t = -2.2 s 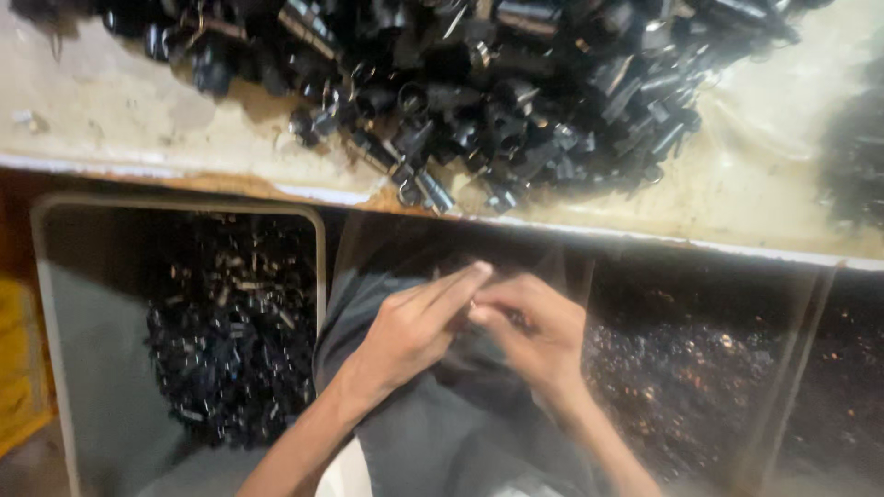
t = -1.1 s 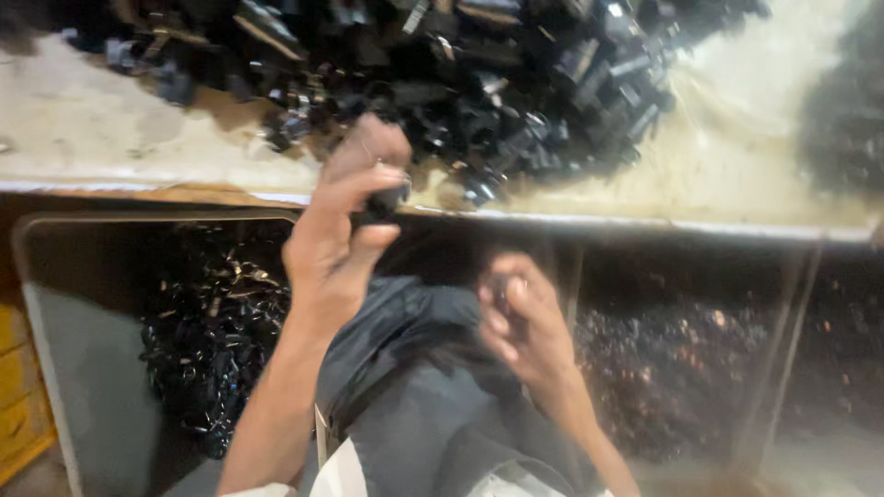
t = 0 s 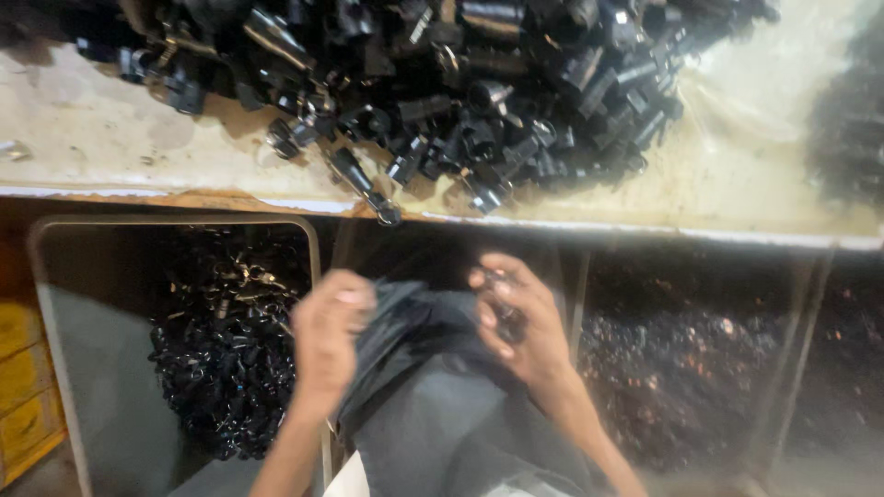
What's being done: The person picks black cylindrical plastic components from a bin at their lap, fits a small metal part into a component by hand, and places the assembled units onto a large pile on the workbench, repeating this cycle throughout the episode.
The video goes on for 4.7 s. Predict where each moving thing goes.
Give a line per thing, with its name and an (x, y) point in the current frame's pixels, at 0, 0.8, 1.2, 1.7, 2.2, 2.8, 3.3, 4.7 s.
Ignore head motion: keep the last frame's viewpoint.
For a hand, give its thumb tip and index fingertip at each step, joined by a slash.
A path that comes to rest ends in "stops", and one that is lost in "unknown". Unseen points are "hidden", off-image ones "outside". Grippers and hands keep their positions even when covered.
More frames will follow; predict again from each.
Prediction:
handful of small metal parts: (506, 306) (520, 291) (537, 285) (513, 316) (537, 320) (516, 297) (511, 292) (482, 310)
black cylindrical lock component: (351, 170) (371, 190) (427, 268) (452, 288) (466, 291) hidden hidden hidden
black cylindrical lock component: (405, 163) (405, 163) (405, 163) (405, 163) (405, 163) (405, 163) (396, 166) (315, 257)
left hand: (355, 280)/(370, 295) (383, 209)/(369, 183) (440, 287)/(444, 242) (437, 302)/(452, 258) (448, 306)/(469, 261) (346, 277)/(361, 284) (412, 180)/(389, 145) (339, 238)/(322, 224)
right hand: (504, 291)/(492, 269) (521, 290)/(500, 272) (567, 286)/(538, 264) (470, 294)/(476, 284) (480, 294)/(485, 285) (523, 265)/(502, 232) (499, 288)/(495, 267) (491, 272)/(462, 264)

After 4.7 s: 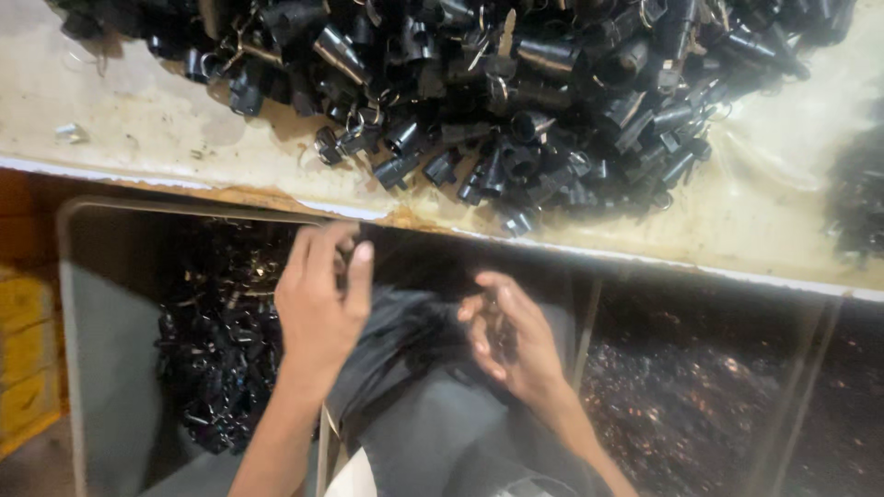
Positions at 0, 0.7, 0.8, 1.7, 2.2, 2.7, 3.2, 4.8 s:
handful of small metal parts: (497, 329) (535, 316) (539, 336) (506, 308) (528, 308) (516, 310) (506, 312) hidden
black cylindrical lock component: (396, 168) (459, 304) (489, 313) hidden hidden hidden hidden hidden
black cylindrical lock component: (442, 166) (442, 166) (442, 166) (447, 171) (464, 285) (475, 314) hidden hidden
left hand: (367, 246)/(352, 231) (488, 314)/(490, 261) (488, 329)/(499, 267) (458, 189)/(427, 166) (492, 297)/(488, 260) (490, 332)/(501, 257) (344, 270)/(345, 269) (436, 310)/(434, 274)
right hand: (509, 292)/(481, 281) (526, 310)/(525, 289) (509, 321)/(519, 304) (512, 298)/(505, 266) (546, 299)/(529, 290) (492, 314)/(488, 302) (511, 283)/(500, 266) (458, 292)/(454, 289)

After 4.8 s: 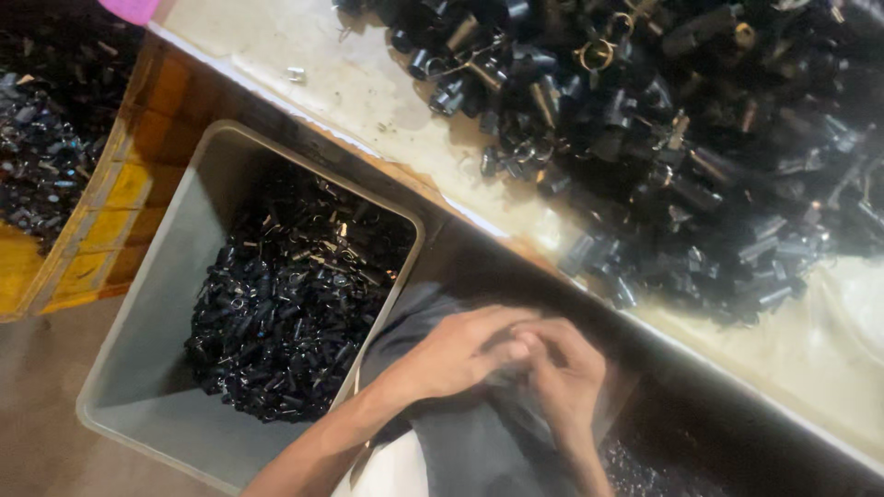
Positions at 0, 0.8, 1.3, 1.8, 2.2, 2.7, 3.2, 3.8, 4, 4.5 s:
handful of small metal parts: hidden hidden (565, 348) (565, 353) (591, 344) (576, 331) (578, 329) (570, 352) (565, 353) (550, 354)
black cylindrical lock component: hidden hidden hidden outside (208, 47) (176, 33) (171, 42) (519, 339) (541, 356) hidden
left hand: (511, 341)/(518, 309) (208, 26)/outside unknown
right hand: (527, 334)/(522, 330) (544, 343)/(538, 312) (583, 324)/(558, 316) (569, 355)/(561, 333) (605, 348)/(596, 328) (587, 331)/(578, 314) (594, 332)/(584, 314) (561, 358)/(570, 339) (550, 362)/(560, 349) (555, 355)/(547, 332)

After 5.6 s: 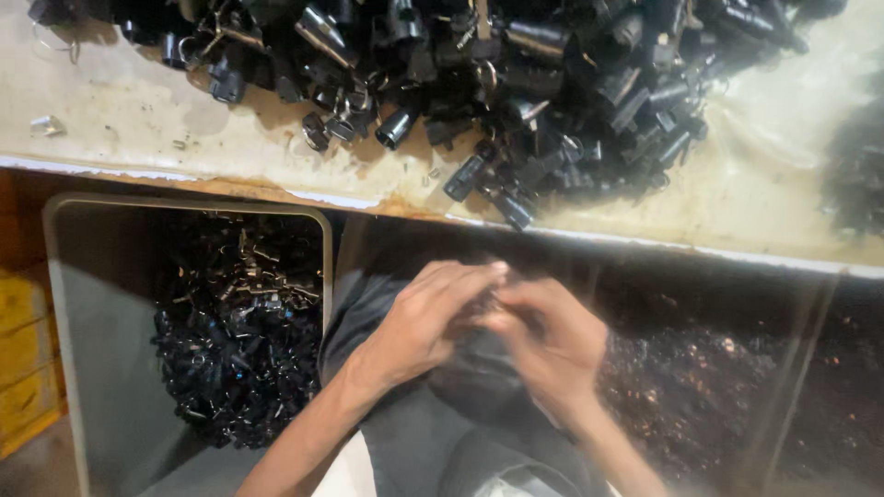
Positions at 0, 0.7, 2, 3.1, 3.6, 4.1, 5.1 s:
handful of small metal parts: hidden hidden hidden (602, 328) (528, 316) (511, 322) (536, 320)
black cylindrical lock component: (466, 177) (466, 177) (492, 279) (554, 308) (490, 307) hidden hidden
black cylindrical lock component: (514, 210) (514, 210) (514, 210) (514, 210) (514, 210) (514, 210) (481, 304)
left hand: (471, 316)/(490, 270) (328, 274)/(328, 266) (521, 300)/(504, 265) (538, 322)/(543, 287) (491, 320)/(510, 272) (373, 277)/(387, 280) (483, 322)/(484, 280)
right hand: (500, 311)/(513, 291) (609, 285)/(612, 272) (588, 269)/(594, 269) (624, 312)/(622, 290) (502, 306)/(508, 290) (515, 286)/(494, 285) (504, 316)/(505, 296)

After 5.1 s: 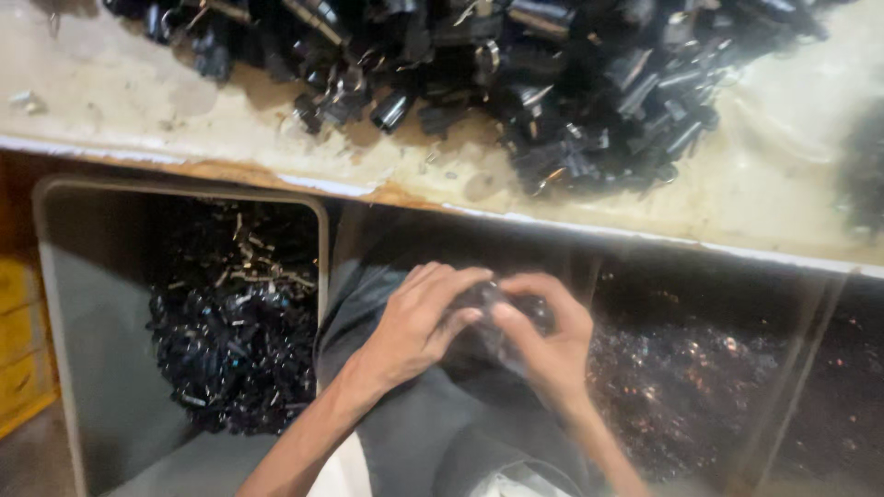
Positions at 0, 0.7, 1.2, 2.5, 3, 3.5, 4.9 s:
handful of small metal parts: (535, 315) (498, 312) (503, 324) (477, 325) (508, 336) (484, 338) (490, 294)
black cylindrical lock component: (391, 110) (391, 110) (370, 117) hidden hidden hidden hidden
black cylindrical lock component: (439, 117) (439, 117) (439, 117) (439, 117) (452, 264) (462, 296) hidden
black cylindrical lock component: hidden hidden hidden (443, 88) (443, 88) (443, 88) (431, 106)
left hand: (480, 316)/(481, 273) (357, 261)/(354, 255) (398, 144)/(367, 104) (428, 180)/(399, 150) (455, 277)/(455, 237) (468, 314)/(471, 264) (436, 133)/(413, 89)
right hand: (501, 310)/(503, 289) (495, 275)/(489, 252) (511, 281)/(485, 265) (478, 277)/(456, 274) (517, 291)/(501, 274) (480, 293)/(480, 286) (492, 260)/(479, 249)

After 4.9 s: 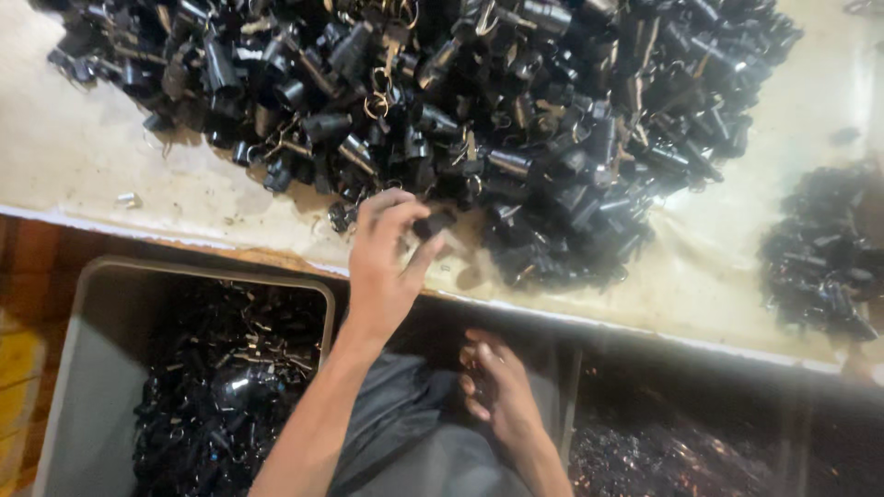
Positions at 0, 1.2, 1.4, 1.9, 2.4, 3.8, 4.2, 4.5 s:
handful of small metal parts: (479, 385) (507, 392) (497, 376) (491, 388) (506, 388) (497, 381) (493, 373) (517, 386)
black cylindrical lock component: (432, 224) (464, 377) (455, 372) hidden hidden hidden hidden hidden
black cylindrical lock component: hidden hidden (500, 192) (500, 192) (464, 211) hidden hidden hidden
left hand: (436, 243)/(420, 212) (461, 389)/(485, 332) (466, 383)/(470, 329) (380, 312)/(374, 302) (472, 223)/(456, 197) (363, 352)/(368, 355) (445, 275)/(462, 254) (436, 286)/(458, 254)
right hand: (481, 352)/(469, 342) (473, 375)/(479, 361) (469, 369)/(469, 360) (500, 344)/(477, 334) (510, 356)/(498, 337) (492, 354)/(475, 344) (501, 356)/(488, 338) (523, 357)/(514, 335)

